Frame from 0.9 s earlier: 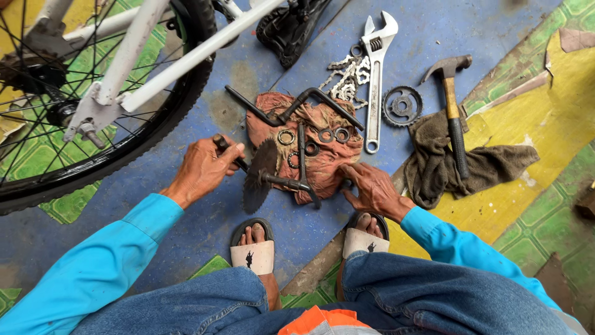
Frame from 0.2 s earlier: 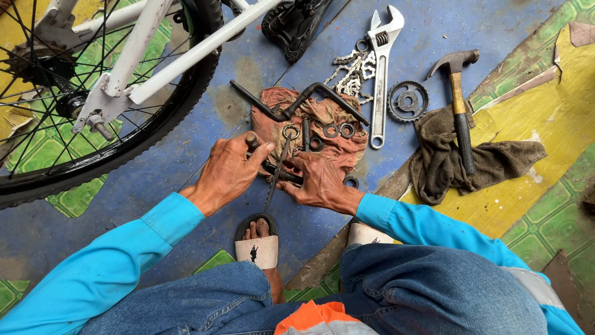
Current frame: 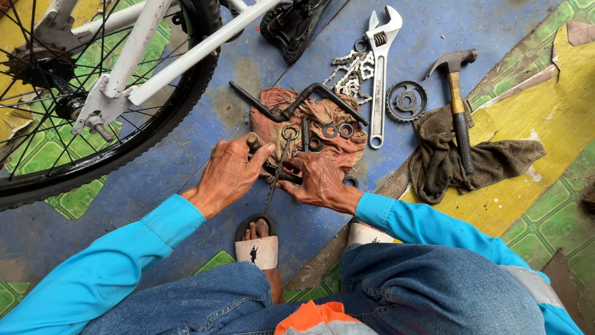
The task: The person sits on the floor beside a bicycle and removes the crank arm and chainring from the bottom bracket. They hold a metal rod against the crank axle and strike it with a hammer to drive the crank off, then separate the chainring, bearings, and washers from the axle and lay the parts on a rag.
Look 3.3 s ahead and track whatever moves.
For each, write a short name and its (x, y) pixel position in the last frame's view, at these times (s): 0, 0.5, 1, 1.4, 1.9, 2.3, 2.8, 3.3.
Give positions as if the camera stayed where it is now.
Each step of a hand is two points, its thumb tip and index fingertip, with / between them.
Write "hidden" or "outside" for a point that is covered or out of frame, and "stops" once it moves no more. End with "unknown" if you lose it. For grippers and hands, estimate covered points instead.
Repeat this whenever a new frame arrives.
black crank with chainring: (278, 172) (279, 172) (272, 173) (266, 170) (261, 169) (258, 170) (256, 157) (266, 156)
dark metal bearing ring: hidden (293, 175) (313, 184) (321, 188) (321, 198) (330, 194) (351, 185) hidden
left hand: (272, 148)/(259, 158) (273, 148)/(259, 156) (261, 144)/(254, 151) (248, 140)/(243, 149) (230, 134)/(235, 146) (215, 134)/(228, 151) (209, 123)/(224, 140) (234, 127)/(241, 142)
right hand: (280, 186)/(287, 166) (286, 183)/(291, 169) (302, 190)/(304, 173) (311, 191)/(312, 173) (316, 205)/(313, 190) (323, 201)/(324, 185) (344, 192)/(347, 175) (310, 181)/(315, 133)

